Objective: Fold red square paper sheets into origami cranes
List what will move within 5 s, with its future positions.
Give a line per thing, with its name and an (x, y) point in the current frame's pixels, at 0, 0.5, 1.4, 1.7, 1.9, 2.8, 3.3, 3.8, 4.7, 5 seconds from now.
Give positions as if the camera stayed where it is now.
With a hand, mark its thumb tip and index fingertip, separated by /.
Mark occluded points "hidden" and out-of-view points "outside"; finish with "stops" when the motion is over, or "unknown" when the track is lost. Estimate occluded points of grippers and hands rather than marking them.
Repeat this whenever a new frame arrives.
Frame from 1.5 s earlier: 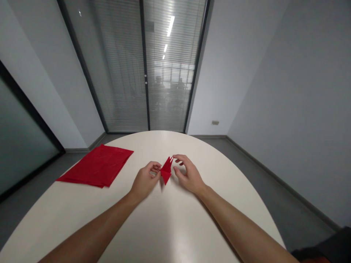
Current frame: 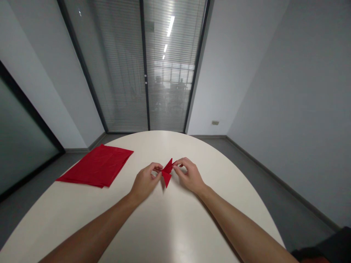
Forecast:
red origami crane: (167, 172) (167, 172) (168, 172) (167, 172) (167, 172) (165, 166) (166, 166) (168, 166) (193, 145) (191, 146)
right hand: (174, 167)/(173, 167) (175, 165)/(174, 165) (174, 168)/(173, 166) (173, 168)/(173, 163) (174, 167)/(175, 161) (170, 172)/(169, 167) (172, 170)/(172, 168) (174, 170)/(176, 168) (193, 149)/(196, 151) (191, 149)/(195, 151)

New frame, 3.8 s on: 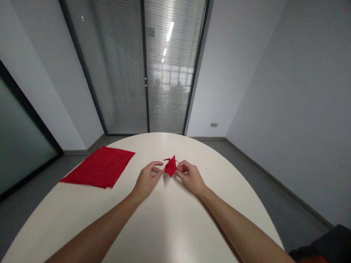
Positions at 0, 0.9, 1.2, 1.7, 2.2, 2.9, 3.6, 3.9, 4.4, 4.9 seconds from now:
red origami crane: (171, 167) (193, 147) stops
red square paper sheet: (101, 167) (101, 167) (101, 167) (101, 167) (101, 165) (175, 193) (168, 184) stops
left hand: (163, 170)/(163, 166) (162, 177)/(166, 174) (162, 177)/(166, 175) (151, 169)/(152, 163) (123, 162)/(122, 165) (170, 182)/(168, 170) (160, 176)/(164, 168) (167, 181)/(164, 171) (168, 183)/(166, 172) (164, 184)/(166, 171)
right hand: (176, 170)/(177, 169) (193, 150)/(196, 152) (191, 151)/(195, 152) (191, 162)/(193, 161) (191, 163)/(191, 161) (191, 164)/(191, 160) (161, 181)/(161, 169) (164, 179)/(163, 168) (168, 174)/(169, 164) (167, 174)/(170, 163)

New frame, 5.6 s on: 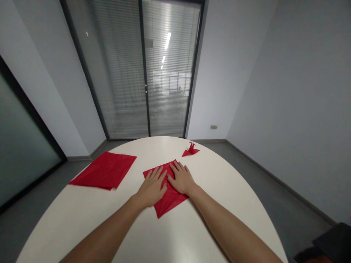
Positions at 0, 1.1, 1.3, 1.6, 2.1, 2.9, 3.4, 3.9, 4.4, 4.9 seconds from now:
right hand: (168, 175)/(171, 164) (170, 173)/(168, 166) (170, 174)/(170, 164) (171, 173)/(172, 164) (171, 172)/(172, 163) (167, 176)/(166, 167) (168, 179)/(166, 168) (168, 183)/(168, 170) (167, 186)/(169, 169) (169, 186)/(171, 168)

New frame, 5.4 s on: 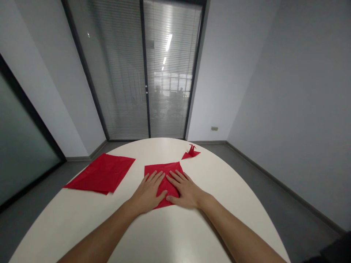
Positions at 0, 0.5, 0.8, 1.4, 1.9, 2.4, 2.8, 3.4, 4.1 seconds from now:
red square paper sheet: (165, 183) (166, 181) (165, 178) (165, 178) (166, 175) (166, 175) (165, 176) (166, 177) (165, 184)
left hand: (166, 191)/(166, 175) (163, 204)/(163, 193) (162, 196)/(158, 193) (152, 199)/(155, 192) (151, 185)/(152, 184) (151, 174)/(150, 177) (150, 170)/(146, 176) (155, 179)/(155, 164) (162, 186)/(165, 177)
right hand: (167, 200)/(167, 175) (173, 204)/(170, 176) (176, 205)/(170, 181) (182, 194)/(172, 183) (184, 186)/(177, 182) (181, 176)/(182, 175) (182, 172)/(181, 169) (180, 173)/(181, 160) (167, 191)/(164, 177)

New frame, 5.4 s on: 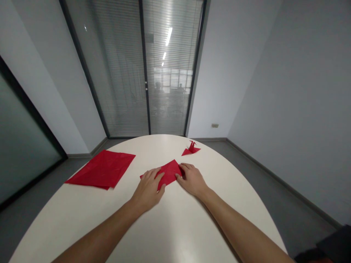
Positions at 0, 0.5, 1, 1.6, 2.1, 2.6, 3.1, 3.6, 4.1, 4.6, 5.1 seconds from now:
red square paper sheet: (163, 176) (164, 177) (166, 177) (166, 177) (167, 173) (166, 174) (164, 168) (165, 171) (166, 164) (166, 171) (169, 179)
left hand: (164, 184)/(165, 173) (167, 187)/(169, 178) (167, 187)/(171, 177) (167, 188)/(170, 178) (167, 185)/(169, 172) (160, 172)/(158, 163) (155, 167)/(154, 161) (156, 168)/(157, 163) (155, 169)/(158, 167) (156, 173)/(160, 170) (157, 179)/(163, 179)
right hand: (177, 174)/(178, 165) (179, 171)/(182, 166) (181, 169)/(182, 161) (178, 170)/(179, 159) (179, 167)/(182, 155) (180, 163)/(185, 152) (174, 171)/(178, 159) (177, 168)/(174, 163) (181, 168)/(177, 166) (179, 174)/(176, 175) (174, 187)/(171, 187)

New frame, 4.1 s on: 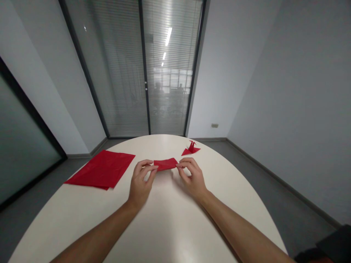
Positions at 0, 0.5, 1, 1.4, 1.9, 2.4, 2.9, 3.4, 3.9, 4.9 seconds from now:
red square paper sheet: (165, 164) (166, 171) (168, 179) (168, 180) (169, 182) (167, 178) (168, 179) (170, 182) (169, 184) (168, 184)
left hand: (154, 169)/(158, 168) (155, 173)/(160, 170) (157, 180)/(163, 180) (162, 185)/(166, 173) (159, 181)/(164, 175) (163, 184)/(165, 178) (164, 184)/(167, 181) (159, 178)/(162, 177) (160, 180)/(166, 177) (159, 176)/(163, 172)
right hand: (180, 168)/(176, 166) (179, 175)/(175, 175) (173, 187)/(171, 187) (168, 190)/(165, 173) (173, 184)/(169, 172) (178, 181)/(170, 170) (176, 182)/(170, 177) (176, 176)/(171, 166) (172, 183)/(164, 177) (178, 170)/(172, 168)

